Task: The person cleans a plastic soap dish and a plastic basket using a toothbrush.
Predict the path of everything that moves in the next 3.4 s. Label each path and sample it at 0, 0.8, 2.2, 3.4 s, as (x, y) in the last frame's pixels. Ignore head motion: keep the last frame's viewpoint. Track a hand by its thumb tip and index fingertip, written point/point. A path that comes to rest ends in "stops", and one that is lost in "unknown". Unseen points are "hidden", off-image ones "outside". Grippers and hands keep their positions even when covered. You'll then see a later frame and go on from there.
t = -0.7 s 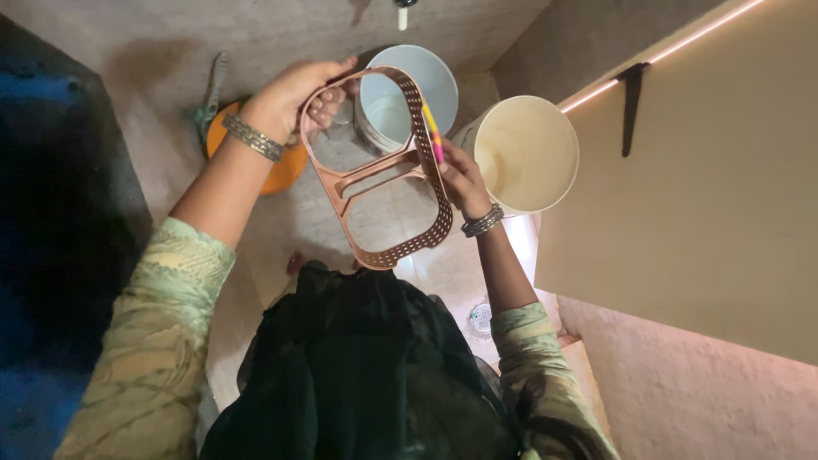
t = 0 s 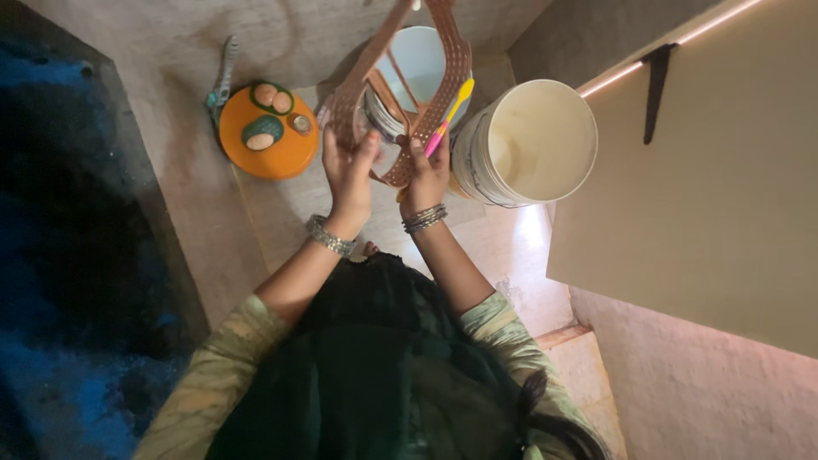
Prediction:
brown perforated plastic basket: (403, 87) (400, 89) (396, 115) (385, 114)
yellow and pink toothbrush: (442, 128) (437, 145) (396, 143) (385, 169)
left hand: (371, 136)/(355, 116) (339, 108)/(333, 91) (343, 137)/(338, 121) (311, 132)/(307, 125)
right hand: (415, 147)/(437, 125) (442, 172)/(448, 180) (405, 172)/(419, 179) (401, 195)/(412, 194)

